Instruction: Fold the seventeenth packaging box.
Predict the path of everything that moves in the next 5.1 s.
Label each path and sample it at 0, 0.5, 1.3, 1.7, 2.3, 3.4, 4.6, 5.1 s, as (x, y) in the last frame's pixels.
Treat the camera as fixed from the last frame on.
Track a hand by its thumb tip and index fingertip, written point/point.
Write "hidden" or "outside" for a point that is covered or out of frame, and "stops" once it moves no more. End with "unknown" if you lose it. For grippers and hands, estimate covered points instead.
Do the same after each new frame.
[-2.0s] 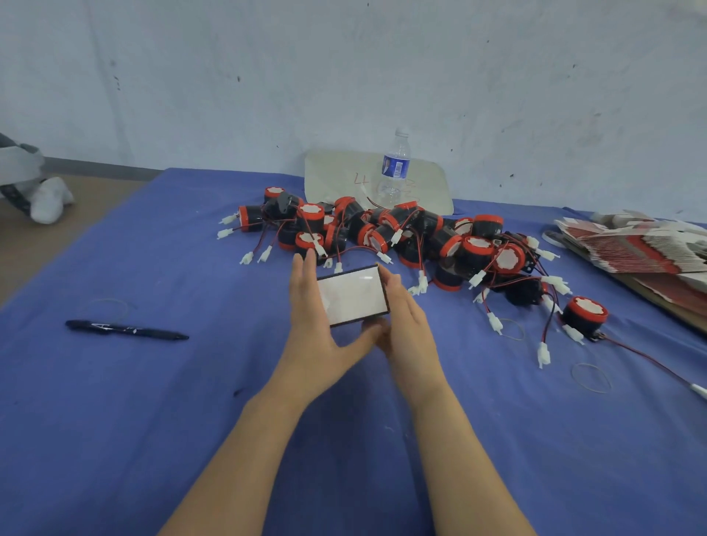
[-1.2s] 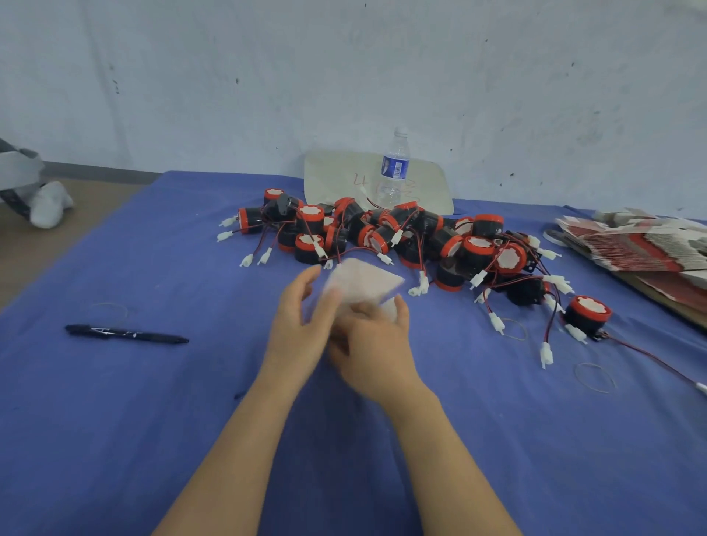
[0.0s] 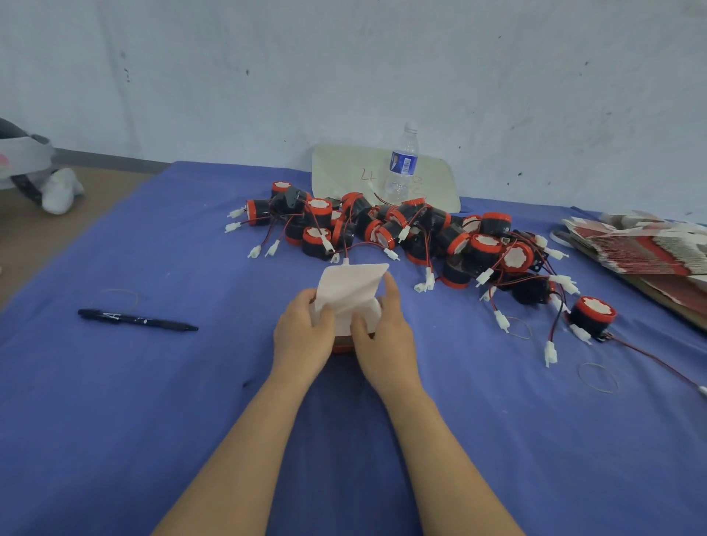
small red and white packaging box: (347, 313) (337, 328) (358, 333) (367, 343) (360, 345) (357, 286) (378, 308) (382, 315)
left hand: (326, 300)/(328, 294) (307, 289)/(310, 305) (330, 297)/(344, 268) (362, 285)/(367, 303) (340, 284)/(349, 285) (315, 264)/(351, 264) (383, 291)/(374, 253) (385, 304)/(380, 260)
right hand: (358, 315)/(381, 271) (355, 314)/(355, 278) (389, 278)/(388, 271) (404, 272)/(395, 306) (383, 287)/(383, 295) (397, 287)/(379, 289) (374, 295)/(359, 290) (375, 297)/(361, 286)

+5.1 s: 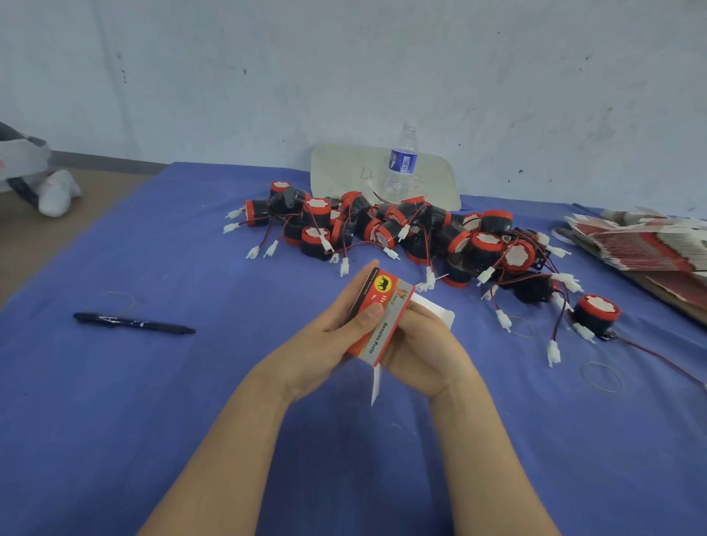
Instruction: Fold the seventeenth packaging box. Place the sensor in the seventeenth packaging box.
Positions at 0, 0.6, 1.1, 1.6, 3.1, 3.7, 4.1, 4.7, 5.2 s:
small red and white packaging box: (381, 316) (240, 215) (213, 159) (210, 187) (240, 259) (311, 295) (295, 320) (294, 323) (301, 325)
red and black wired sensor: (257, 212) (257, 212) (257, 212) hidden (291, 318) (381, 247) (315, 298) (313, 312) (315, 297)
left hand: (384, 305)/(379, 260) (216, 209)/(237, 200) (198, 146)/(219, 166) (201, 174)/(217, 196) (244, 267)/(258, 261) (320, 335)/(305, 294) (323, 350)/(309, 319) (320, 357)/(311, 319) (320, 355)/(301, 320)
right hand: (374, 298)/(360, 287) (345, 254)/(337, 239) (260, 168)/(264, 166) (245, 215)/(246, 215) (280, 320)/(316, 283) (353, 261)/(403, 212) (297, 318)/(321, 261) (290, 311)/(314, 279) (300, 306)/(315, 270)

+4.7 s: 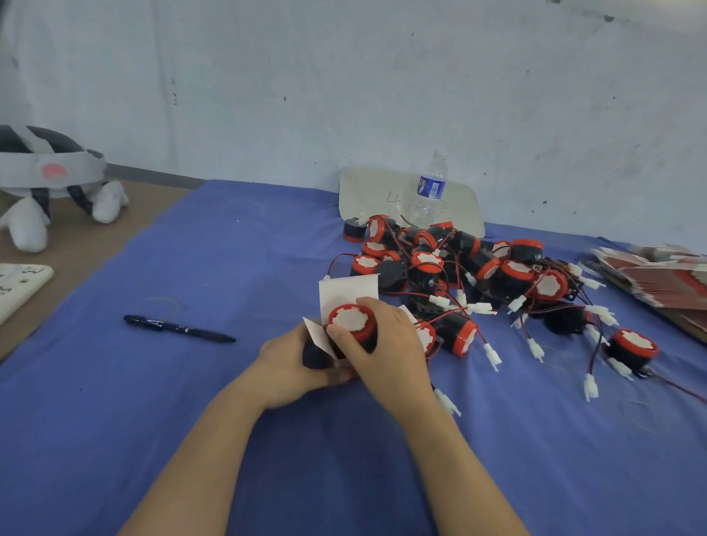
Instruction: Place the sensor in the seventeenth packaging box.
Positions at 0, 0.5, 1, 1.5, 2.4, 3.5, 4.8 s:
red and black wired sensor: (351, 327) (355, 313) (351, 335) (322, 334) (328, 334) stops
left hand: (357, 373)/(345, 335) (356, 371)/(336, 335) (354, 369)/(346, 327) (330, 335)/(347, 327) (336, 321)/(323, 317) stops
right hand: (329, 325)/(352, 296) (339, 321)/(354, 287) (333, 332)/(344, 307) (338, 332)/(336, 348) (397, 289)/(399, 274) (379, 309)/(362, 299) (371, 306)/(368, 310)

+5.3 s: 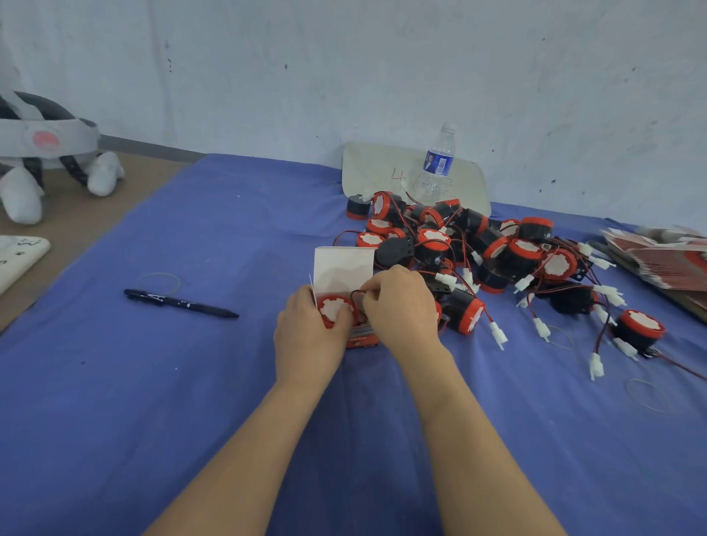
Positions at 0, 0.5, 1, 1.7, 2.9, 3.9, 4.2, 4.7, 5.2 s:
left hand: (343, 301)/(328, 297) (345, 301)/(327, 294) (343, 302)/(327, 293) (344, 302)/(327, 295) (340, 300)/(306, 278) (344, 301)/(319, 286) (345, 285)/(344, 293) (330, 303)/(320, 277) (325, 300)/(316, 286)
right hand: (369, 286)/(364, 291) (356, 286)/(361, 285) (368, 291)/(361, 292) (375, 309)/(364, 313) (410, 258)/(411, 250) (361, 327)/(368, 325) (370, 330)/(363, 317) (363, 321)/(364, 322) (358, 309)/(358, 311)

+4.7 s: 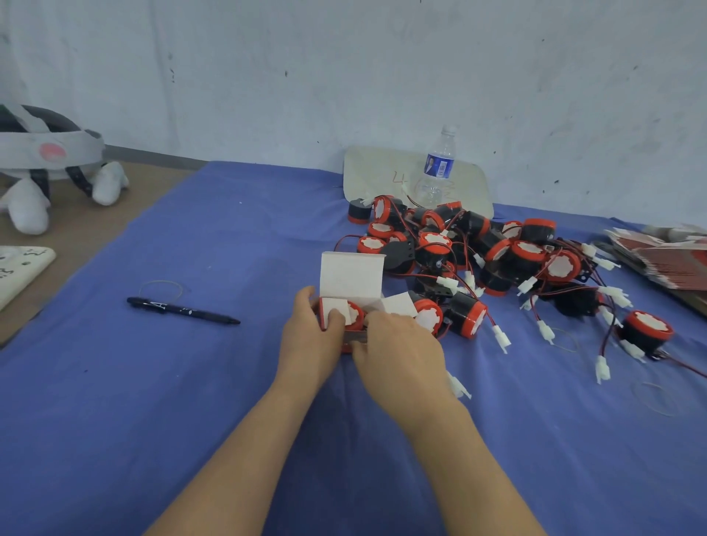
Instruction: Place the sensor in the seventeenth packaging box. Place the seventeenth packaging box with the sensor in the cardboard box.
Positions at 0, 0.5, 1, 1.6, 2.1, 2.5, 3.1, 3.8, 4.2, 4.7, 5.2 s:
left hand: (331, 308)/(321, 282) (326, 305)/(317, 292) (327, 304)/(320, 293) (330, 305)/(333, 293) (315, 308)/(338, 309) (344, 321)/(347, 299) (346, 294)/(333, 268) (328, 313)/(344, 272) (324, 313)/(335, 263) (322, 319)/(342, 282) (323, 313)/(344, 275)
right hand: (363, 327)/(364, 327) (358, 314)/(359, 316) (404, 293)/(392, 273) (372, 316)/(388, 258) (355, 332)/(350, 297) (358, 316)/(352, 295) (358, 314)/(353, 290) (356, 312)/(361, 286) (352, 320)/(347, 287) (355, 320)/(344, 289) (350, 318)/(342, 290)

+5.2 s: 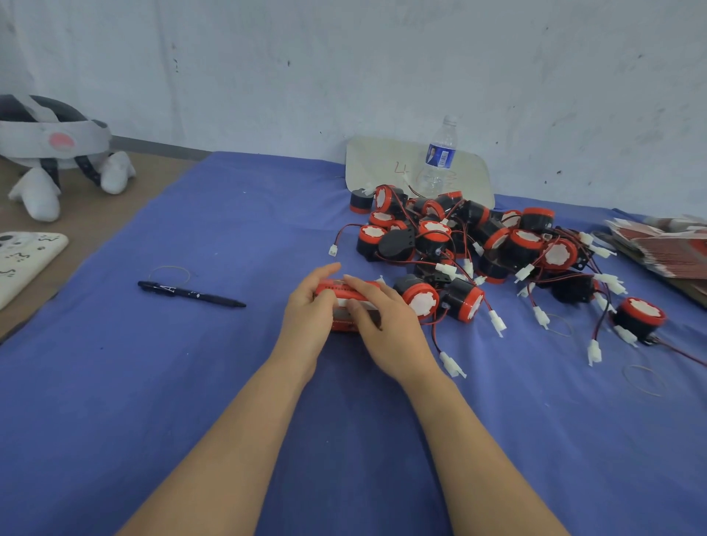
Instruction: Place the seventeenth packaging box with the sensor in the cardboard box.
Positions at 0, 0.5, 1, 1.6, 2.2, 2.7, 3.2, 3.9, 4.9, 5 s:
small red and white packaging box: (344, 306) (340, 307) (341, 306) (337, 301) (344, 313) (342, 313) (339, 310) (337, 308) (325, 299) (314, 295)
left hand: (325, 296)/(345, 259) (322, 308)/(339, 270) (307, 276)/(321, 259) (314, 252)/(342, 265) (334, 265)/(341, 265) (333, 264)/(352, 281) (323, 262)/(348, 276) (317, 263)/(333, 270) (332, 259)/(334, 268) (310, 255)/(321, 261)
right hand: (351, 301)/(344, 275) (349, 301)/(341, 274) (347, 299)/(348, 274) (342, 287)/(338, 243) (350, 274)/(334, 257) (350, 273)/(332, 258) (346, 271)/(342, 241) (349, 279)/(341, 246) (341, 293)/(335, 260) (329, 290)/(323, 263)

